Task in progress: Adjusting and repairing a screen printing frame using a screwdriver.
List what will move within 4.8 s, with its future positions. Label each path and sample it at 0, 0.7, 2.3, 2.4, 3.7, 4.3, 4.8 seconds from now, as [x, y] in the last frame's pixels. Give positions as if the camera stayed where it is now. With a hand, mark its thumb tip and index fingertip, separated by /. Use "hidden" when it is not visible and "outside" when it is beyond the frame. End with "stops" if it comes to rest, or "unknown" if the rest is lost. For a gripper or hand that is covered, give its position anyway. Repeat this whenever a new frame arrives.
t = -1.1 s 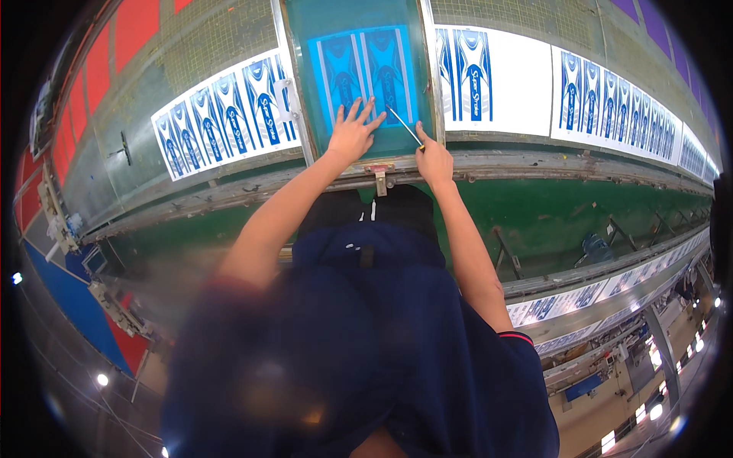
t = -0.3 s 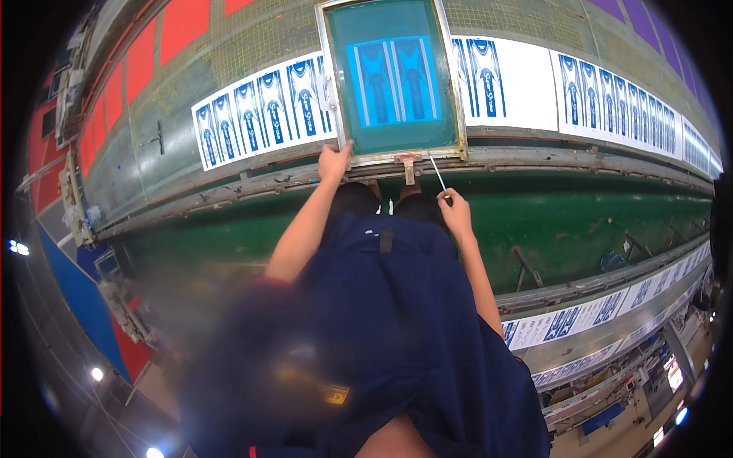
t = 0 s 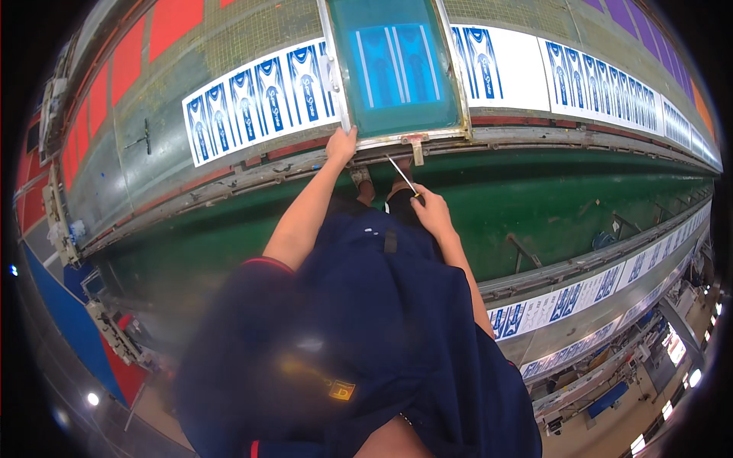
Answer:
screwdriver with black and yellow handle: [408, 181] [384, 194] [381, 193] [382, 196] [467, 187] [445, 185] [437, 185]
metal screen printing frame with blue mesh: [394, 63] [411, 67] [409, 66] [406, 66] [385, 78] [389, 79] [384, 71]
left hand: [355, 128]/[340, 136] [375, 124]/[373, 129] [369, 124]/[368, 136] [367, 124]/[365, 136] [337, 130]/[329, 140] [386, 137]/[386, 119] [432, 156]/[443, 156]
right hand: [411, 201]/[411, 186] [382, 212]/[387, 195] [384, 218]/[390, 199] [385, 218]/[392, 199] [465, 189]/[463, 180] [445, 197]/[441, 187] [438, 198]/[434, 188]

